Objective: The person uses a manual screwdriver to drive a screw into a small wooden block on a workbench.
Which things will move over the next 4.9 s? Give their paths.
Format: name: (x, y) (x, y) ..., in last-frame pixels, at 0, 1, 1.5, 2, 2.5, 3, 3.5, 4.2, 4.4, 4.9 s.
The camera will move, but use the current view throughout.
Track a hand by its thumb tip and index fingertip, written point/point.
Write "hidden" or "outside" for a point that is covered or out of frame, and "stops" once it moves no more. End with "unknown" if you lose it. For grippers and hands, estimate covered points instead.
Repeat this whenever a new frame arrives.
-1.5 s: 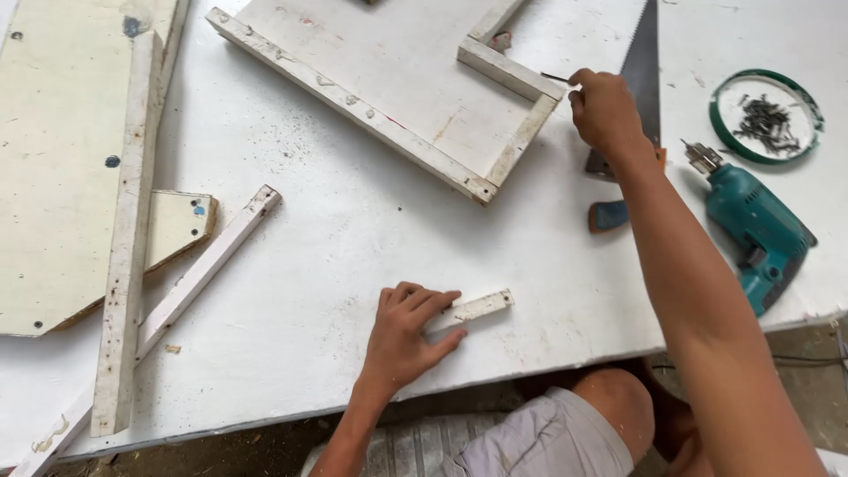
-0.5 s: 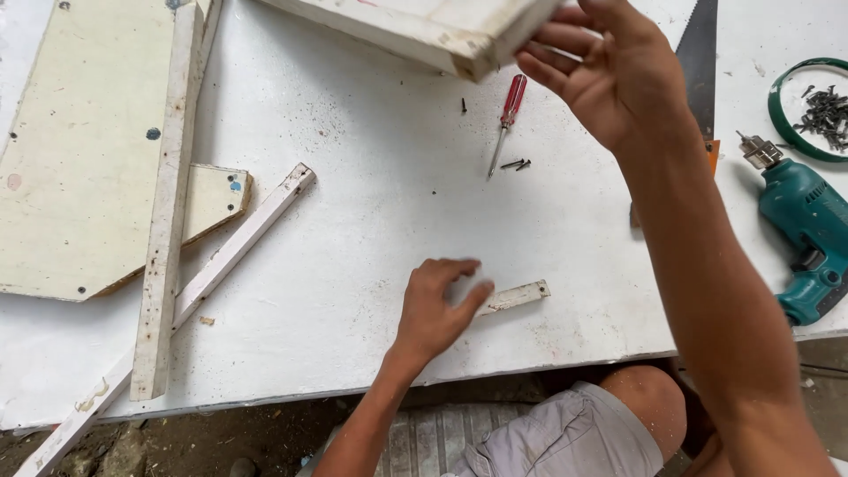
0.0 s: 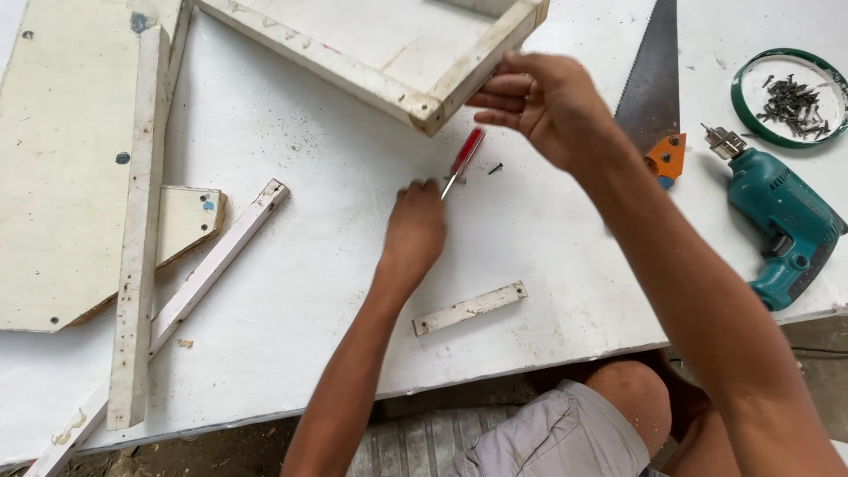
red-handled screwdriver: (461, 159) (467, 236) (501, 215) (504, 225) (530, 265) (588, 302) (570, 303) (567, 298) (557, 291) (552, 282)
white wooden framed panel: (378, 33) (405, 121) stops
black screw: (496, 168) (512, 250) (520, 289) stops
left hand: (419, 210)/(432, 198) (450, 230)/(440, 241) (468, 214)/(464, 240) (477, 222)/(472, 244) (503, 250)/(495, 268) (521, 295)/(525, 293) stops
right hand: (498, 57)/(487, 68) (519, 182)/(514, 181) (535, 291)/(524, 281) (528, 297)/(522, 293) (561, 278)/(587, 230) (614, 299)/(634, 303) (598, 302)/(624, 308) (579, 301)/(633, 298) (616, 309)/(617, 278) (614, 298)/(622, 262)

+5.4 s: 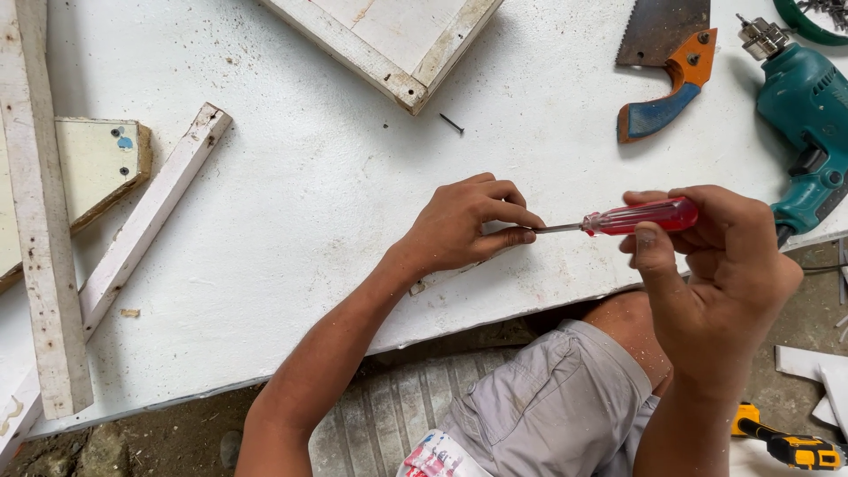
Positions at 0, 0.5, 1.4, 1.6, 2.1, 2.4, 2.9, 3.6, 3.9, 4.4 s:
small white wooden block: (468, 265) (469, 265) (463, 267) (463, 267) (464, 268) (465, 268) (464, 267) (471, 262) (469, 264) (469, 235)
red-handled screwdriver: (603, 223) (597, 222) (589, 227) (586, 223) (589, 220) (592, 238) (590, 249) (599, 254) (579, 256) (766, 287)
left hand: (533, 237)/(544, 229) (535, 236)/(541, 232) (440, 133)/(517, 154) (498, 178)/(527, 167) (511, 248)/(541, 233) (511, 250)/(541, 234) (510, 251)/(539, 233) (511, 252)/(542, 226) (516, 256)/(543, 219) (517, 211)/(522, 176)
right hand: (648, 222)/(681, 199) (620, 210)/(683, 149) (621, 209)/(728, 250) (635, 232)/(627, 176) (631, 238)/(633, 163) (621, 229)/(712, 261) (592, 270)/(623, 221) (657, 287)/(675, 266) (638, 278)/(686, 317) (838, 362)/outside

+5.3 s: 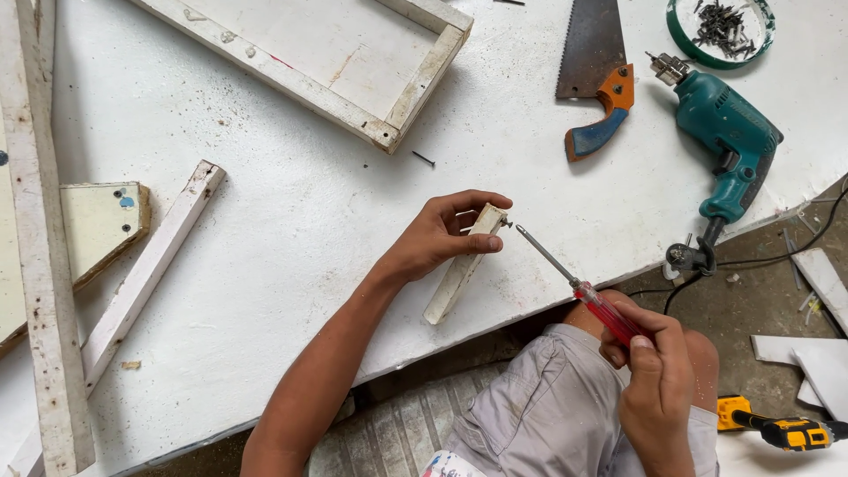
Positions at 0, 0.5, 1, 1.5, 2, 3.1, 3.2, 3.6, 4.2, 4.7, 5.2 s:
small white wooden block: (464, 265) (455, 269) (458, 276) (457, 276) (456, 280) (453, 287) stops
red-handled screwdriver: (587, 294) (589, 300) (591, 322) (582, 310) (576, 308) (565, 311) (568, 314) (575, 319) (582, 316) (584, 313) (575, 310)
black screw: (506, 223) (508, 240) (516, 253) (510, 244) (505, 244) (510, 253) (510, 249) (515, 254) (514, 250) (517, 255) (514, 248)
left hand: (499, 248)/(509, 208) (500, 249)/(519, 214) (506, 247)/(529, 228) (503, 238)/(516, 237) (502, 225)/(510, 238) (511, 239)/(519, 248) (510, 241)/(520, 243) (514, 239)/(522, 237) (509, 232)/(524, 234) (517, 241)/(522, 249) (513, 236)/(522, 234)
right hand: (640, 336)/(619, 311) (645, 345)/(627, 319) (605, 350)/(622, 330) (594, 341)/(609, 326) (591, 324)/(585, 310) (564, 319)/(569, 315) (572, 311)/(573, 323) (570, 328)/(587, 314) (575, 318)/(592, 321) (581, 320)/(589, 311) (573, 312)/(583, 310)

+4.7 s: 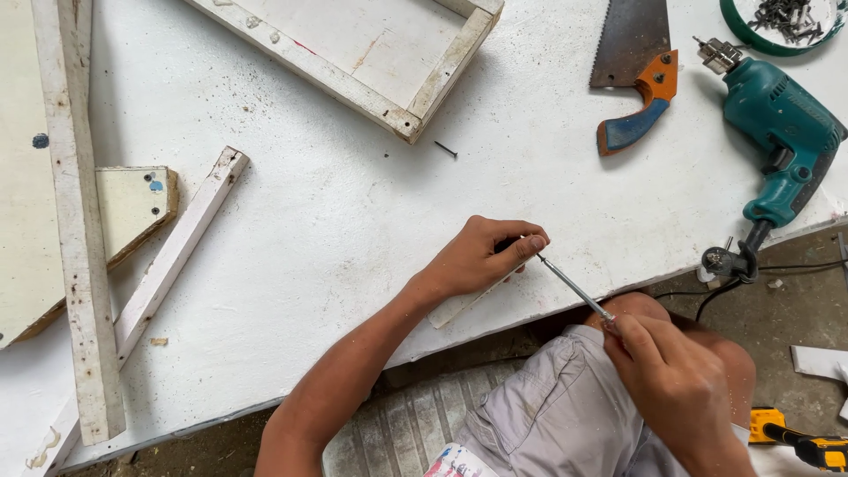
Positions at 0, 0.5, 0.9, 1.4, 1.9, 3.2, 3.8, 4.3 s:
small white wooden block: (480, 289) (479, 286) (484, 279) (483, 281) (479, 290) (475, 167) (474, 170) (480, 178)
red-handled screwdriver: (610, 321) (600, 316) (599, 309) (597, 313) (605, 297) (579, 168) (585, 174) (598, 179)
black screw: (541, 257) (538, 249) (537, 243) (536, 245) (530, 239) (513, 123) (513, 128) (521, 139)
left hand: (542, 242)/(546, 250) (538, 236)/(547, 234) (533, 227)/(549, 229) (534, 231)/(545, 233) (536, 214)/(532, 244) (506, 94)/(523, 102) (505, 99)/(522, 105) (524, 111)/(531, 135)
right hand: (606, 328)/(616, 319) (598, 318)/(608, 316) (604, 318)/(608, 312) (606, 295)/(605, 331) (605, 313)/(615, 288) (569, 178)/(577, 151) (577, 183)/(582, 156) (590, 195)/(597, 169)

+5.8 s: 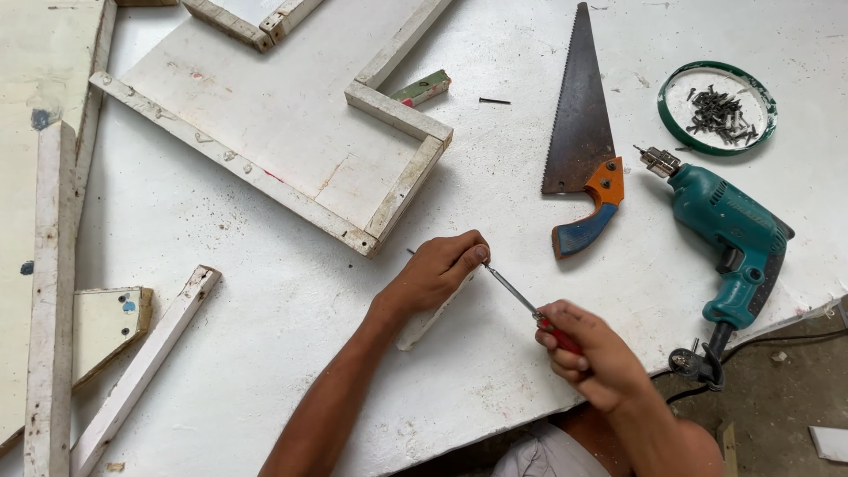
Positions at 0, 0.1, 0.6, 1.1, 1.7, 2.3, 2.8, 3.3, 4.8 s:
red-handled screwdriver: (542, 318) (545, 321) (544, 323) (561, 317) (555, 319) (565, 311) (565, 310) (575, 317) (563, 321)
white wooden framed panel: (289, 117) (289, 117) (289, 117) (289, 117) (289, 117) (289, 117) (296, 122) (304, 64) (288, 148)
short black screw: hidden hidden hidden hidden hidden hidden hidden (400, 183) (409, 262)
left hand: (486, 251)/(479, 267) (487, 253)/(483, 269) (490, 254)/(481, 268) (481, 249)/(487, 269) (482, 250)/(494, 261) (414, 262)/(422, 260) (406, 244)/(411, 229) (373, 146)/(392, 139) (401, 273)/(402, 266)
right hand: (545, 315)/(544, 325) (554, 310)/(546, 318) (547, 315)/(551, 326) (556, 331)/(561, 314) (551, 332)/(557, 316) (560, 320)/(569, 303) (559, 313)/(561, 301) (572, 319)/(570, 306) (558, 330)/(566, 308)

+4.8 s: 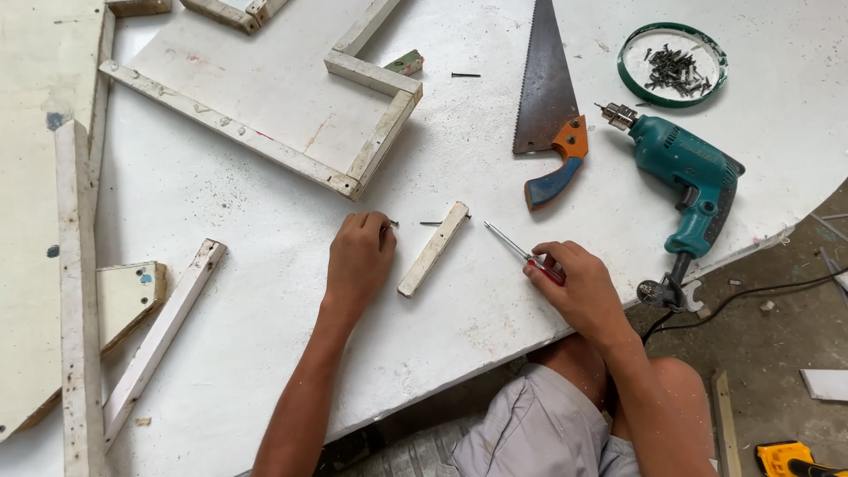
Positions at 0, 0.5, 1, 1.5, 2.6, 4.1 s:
small white wooden block: (433, 249) (433, 249) (427, 246) (421, 230) (460, 268) (458, 267)
red-handled screwdriver: (533, 261) (535, 238) (528, 251) (528, 248) (525, 244) (456, 283)
black screw: (468, 216) (468, 216) (468, 216) (468, 216) (501, 252) (486, 255)
short black screw: (392, 223) (375, 222) (389, 257) (384, 248) hidden (407, 276)
left hand: (385, 231)/(386, 225) (373, 219)/(384, 222) (376, 249)/(389, 261) (376, 244)/(389, 253) (398, 251)/(416, 249) (411, 287)/(417, 275)
right hand: (529, 268)/(535, 250) (546, 255)/(556, 230) (540, 252)/(534, 242) (543, 247)/(533, 238) (507, 256)/(522, 242) (473, 300)/(479, 273)

